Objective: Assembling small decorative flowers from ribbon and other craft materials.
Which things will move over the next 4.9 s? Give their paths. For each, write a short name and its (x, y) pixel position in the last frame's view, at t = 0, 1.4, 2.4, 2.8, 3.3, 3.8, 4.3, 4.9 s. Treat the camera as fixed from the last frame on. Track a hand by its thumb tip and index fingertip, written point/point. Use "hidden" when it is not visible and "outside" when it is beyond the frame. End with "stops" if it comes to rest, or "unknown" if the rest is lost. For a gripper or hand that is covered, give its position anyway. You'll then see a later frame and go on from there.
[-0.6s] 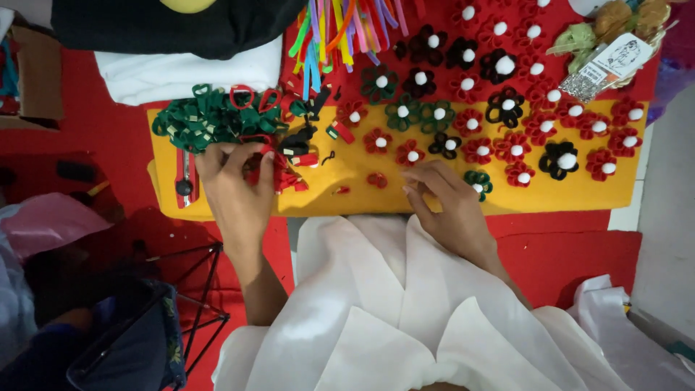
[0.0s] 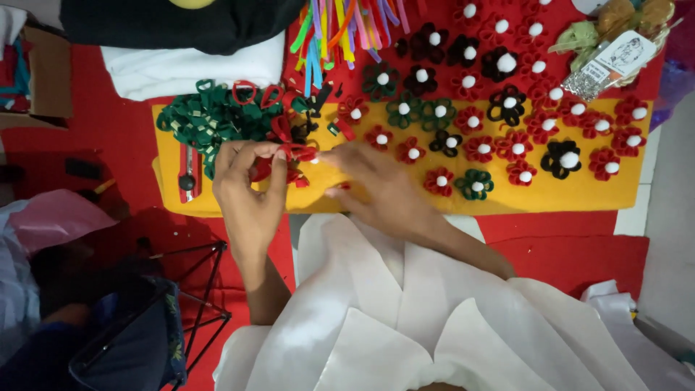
red ribbon loop: (299, 153) (371, 167) hidden hidden hidden hidden hidden hidden
small red ribbon petal: hidden hidden hidden hidden (301, 179) (302, 179) (305, 166) (383, 160)
left hand: (278, 151)/(279, 148) (360, 185)/(359, 167) (355, 174)/(356, 173) (275, 185)/(279, 164) (253, 153)/(259, 149) (294, 180)/(294, 176) (302, 171)/(301, 175) (377, 159)/(377, 161)
right hand: (320, 186)/(319, 154) (376, 154)/(378, 159) (405, 155)/(399, 156) (448, 148)/(437, 147) (448, 150)/(438, 147) (448, 152)/(435, 150) (453, 152)/(438, 151) (390, 157)/(388, 156)

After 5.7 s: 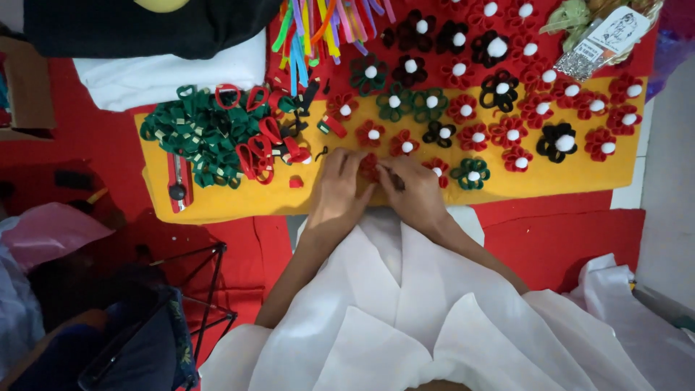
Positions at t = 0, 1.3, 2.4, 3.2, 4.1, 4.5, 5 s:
small red ribbon petal: (295, 181) (323, 171) (382, 164) hidden hidden hidden hidden
left hand: (372, 186)/(364, 155) (324, 174)/(319, 167) (372, 189)/(370, 151) (375, 185)/(374, 155) (280, 179)/(267, 171) (258, 174)/(250, 170) (253, 170)/(247, 167)
right hand: (380, 168)/(377, 162) (392, 175)/(382, 165) (386, 168)/(395, 173) (393, 170)/(389, 168) (394, 163)/(394, 158) (392, 161)/(393, 160) (389, 161)/(390, 160)

